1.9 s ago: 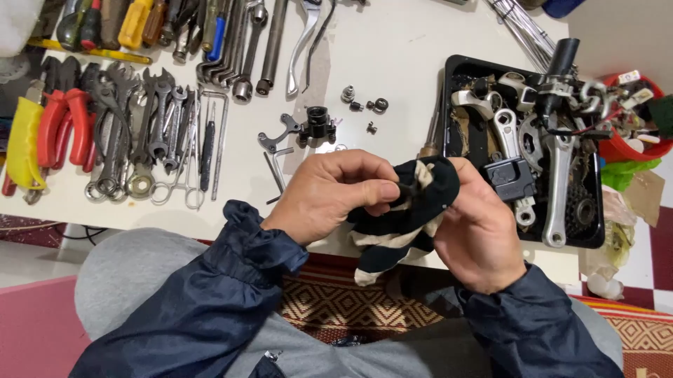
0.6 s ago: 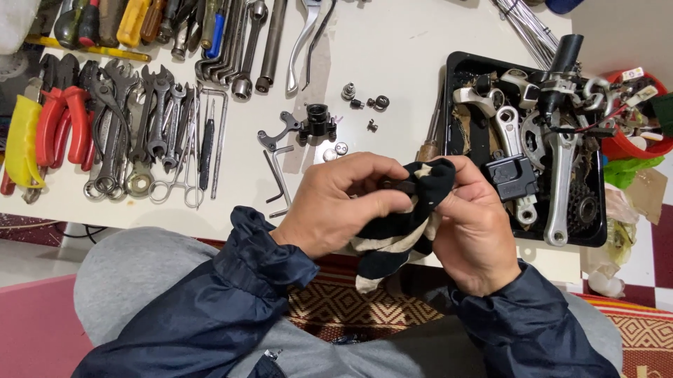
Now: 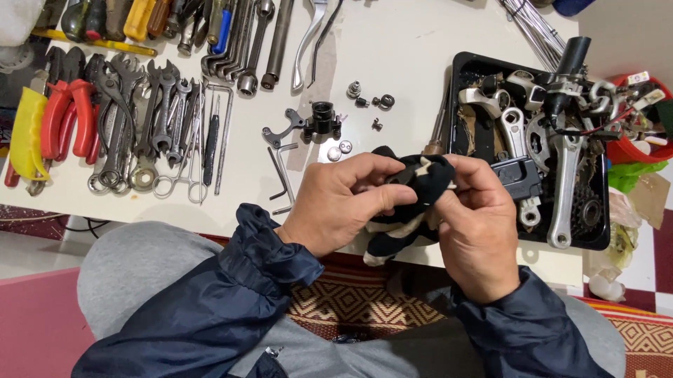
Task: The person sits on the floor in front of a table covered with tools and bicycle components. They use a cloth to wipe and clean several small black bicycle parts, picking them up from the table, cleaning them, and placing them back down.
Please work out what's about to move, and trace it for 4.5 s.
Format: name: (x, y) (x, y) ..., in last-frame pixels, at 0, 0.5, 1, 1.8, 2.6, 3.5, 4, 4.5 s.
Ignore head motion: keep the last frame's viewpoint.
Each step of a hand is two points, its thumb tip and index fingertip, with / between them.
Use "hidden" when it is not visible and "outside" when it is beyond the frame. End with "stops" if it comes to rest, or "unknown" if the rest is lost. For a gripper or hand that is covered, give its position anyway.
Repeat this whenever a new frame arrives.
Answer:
black and cream striped cloth: (410, 205) (419, 211) (408, 206) (419, 195) (419, 203) (418, 212) (411, 210) (417, 212)
small black brake arm: (402, 176) (410, 181) (412, 182) (401, 170) (408, 178) (406, 188) (401, 186) (409, 189)
left hand: (405, 198)/(407, 180) (399, 184)/(405, 183) (404, 196)/(401, 194) (401, 183)/(403, 192) (400, 190)/(400, 189) (400, 205)/(404, 192) stops
right hand: (437, 188)/(442, 160) (435, 194)/(441, 172) (419, 186)/(422, 171) (433, 179)/(433, 164) (431, 182)/(430, 170) (439, 192)/(434, 175) (434, 192)/(434, 170) (454, 182)/(455, 165)

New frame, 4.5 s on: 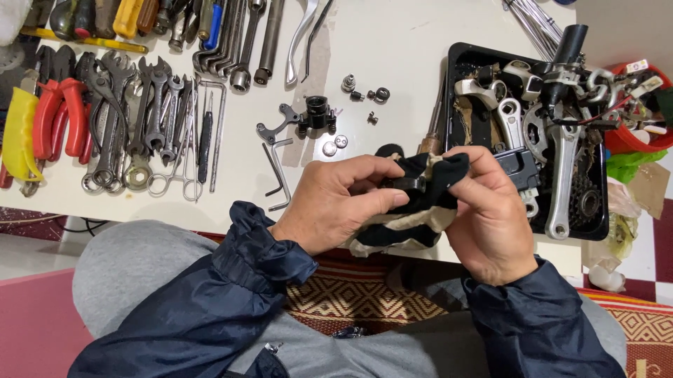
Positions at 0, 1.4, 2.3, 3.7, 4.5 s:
small black brake arm: (405, 184) (404, 183) (400, 174) (407, 176) (401, 165)
left hand: (397, 200)/(404, 184) (393, 196)/(399, 179) (387, 187)/(388, 180) (391, 194)/(393, 185) (382, 177)/(391, 162)
right hand: (452, 176)/(452, 159) (442, 179)/(448, 159) (422, 190)/(419, 176) (429, 180)/(436, 171) (427, 187)/(428, 162)

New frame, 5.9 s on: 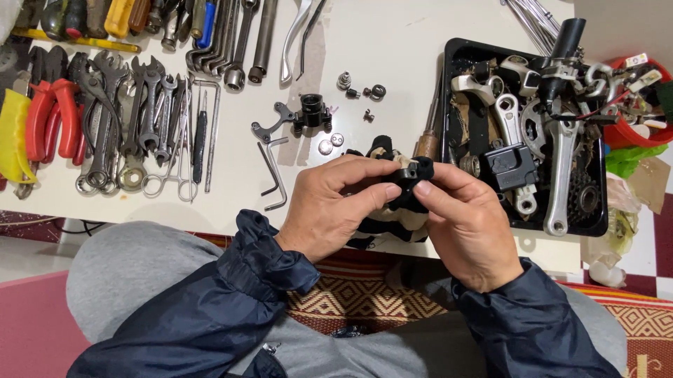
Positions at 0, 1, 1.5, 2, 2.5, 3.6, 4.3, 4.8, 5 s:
black and cream striped cloth: (400, 212) (393, 220) (396, 225) (392, 233) (397, 216) (386, 229) (386, 229) (383, 232) (380, 233)
small black brake arm: (405, 175) (407, 177) (405, 185) (404, 185) (374, 147) (393, 174) stops
left hand: (392, 195)/(397, 170) (391, 198)/(398, 174) (389, 202)/(398, 179) (389, 201)/(396, 179) (363, 163)/(374, 152) (377, 178)/(393, 163) (383, 187)/(399, 161) (385, 195)/(398, 164) (384, 193)/(395, 162)
right hand: (424, 189)/(414, 171) (420, 193)/(409, 178) (418, 198)/(406, 188) (423, 212)/(411, 209) (441, 195)/(437, 181) (410, 184)/(402, 167) (411, 184)/(411, 171) (412, 179)/(411, 170) (407, 186)/(407, 177)

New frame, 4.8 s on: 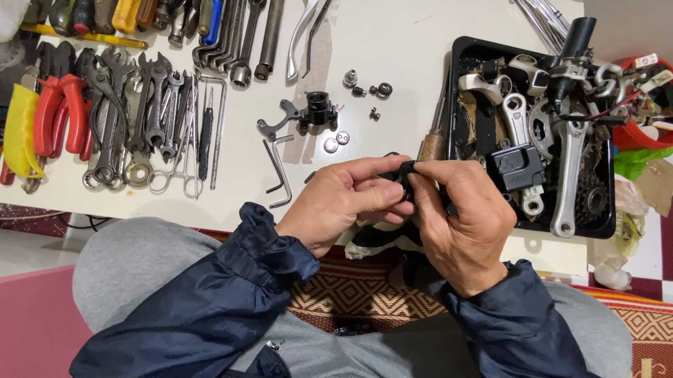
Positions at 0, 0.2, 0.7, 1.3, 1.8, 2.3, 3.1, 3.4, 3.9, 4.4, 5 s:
black and cream striped cloth: (389, 231) (387, 232) (388, 232) (390, 233) (394, 226) (395, 234) (406, 223) (391, 233) (412, 214) (407, 224) (404, 224)
small black brake arm: (404, 174) (403, 174) (404, 172) (403, 174) (401, 171) (407, 175) (406, 178) (404, 179) (406, 181) (412, 188) (408, 183)
left hand: (391, 194)/(405, 163) (391, 192)/(403, 161) (391, 191)/(400, 162) (394, 193)/(403, 166) (389, 175)/(399, 168) (397, 192)/(404, 174) (390, 181)/(401, 174) (392, 185)/(401, 181) (389, 181)/(404, 175) (397, 206)/(412, 183) (398, 203)/(409, 175)
right hand: (420, 178)/(419, 169) (414, 184)/(415, 175) (417, 179)/(422, 177) (415, 182)/(418, 179) (424, 180)/(427, 159) (423, 180)/(427, 177) (436, 173)/(441, 164) (414, 182)/(413, 173) (449, 170)/(455, 158) (439, 188)/(441, 176) (429, 187)/(433, 171)

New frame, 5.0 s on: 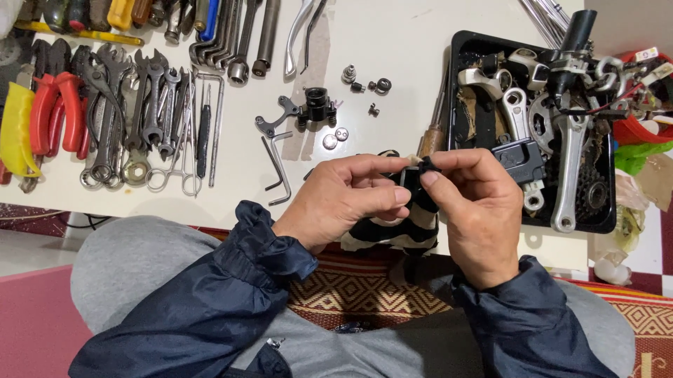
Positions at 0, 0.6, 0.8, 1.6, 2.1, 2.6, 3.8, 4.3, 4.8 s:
black and cream striped cloth: (404, 218) (408, 215) (406, 213) (411, 213) (406, 218) (409, 212) (399, 195) (427, 195) (446, 192)
small black brake arm: (408, 176) (407, 181) (401, 173) (404, 178) (405, 178) (409, 177) (317, 130) (305, 132) (299, 143)
left hand: (397, 197)/(409, 168) (401, 205)/(413, 169) (392, 191)/(404, 157) (398, 204)/(408, 164) (397, 205)/(408, 168) (395, 201)/(406, 165) (318, 144)/(318, 130) (294, 144)/(296, 129) (279, 148)/(292, 137)
right hand: (429, 181)/(434, 163) (444, 169)/(446, 149) (445, 175)/(450, 154) (451, 170)/(458, 149) (430, 179)/(434, 164) (437, 178)/(439, 163) (459, 171)/(460, 153) (501, 170)/(505, 148) (532, 159)/(539, 139)

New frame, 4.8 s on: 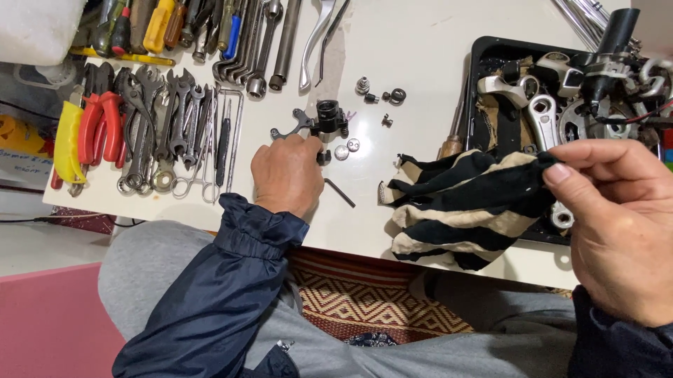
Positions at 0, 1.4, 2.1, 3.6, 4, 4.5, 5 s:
black and cream striped cloth: (466, 207) (473, 213) (453, 221) (429, 224) (428, 225) (425, 224) (423, 220)
small black bolt: (387, 121) hidden (442, 167) (437, 183) (434, 182) (418, 173) (392, 156)
left hand: (305, 162)/(317, 152) (379, 117)/(376, 120) (412, 168)/(419, 171) (418, 185)/(421, 187) (418, 183)/(422, 183) (403, 171)/(409, 174) (387, 156)/(388, 161)
right hand: (557, 174)/(565, 153) (525, 184)/(515, 166) (473, 181)/(460, 169) (427, 190)/(430, 186) (428, 188)/(430, 176) (428, 177)/(422, 170) (411, 154)/(399, 144)

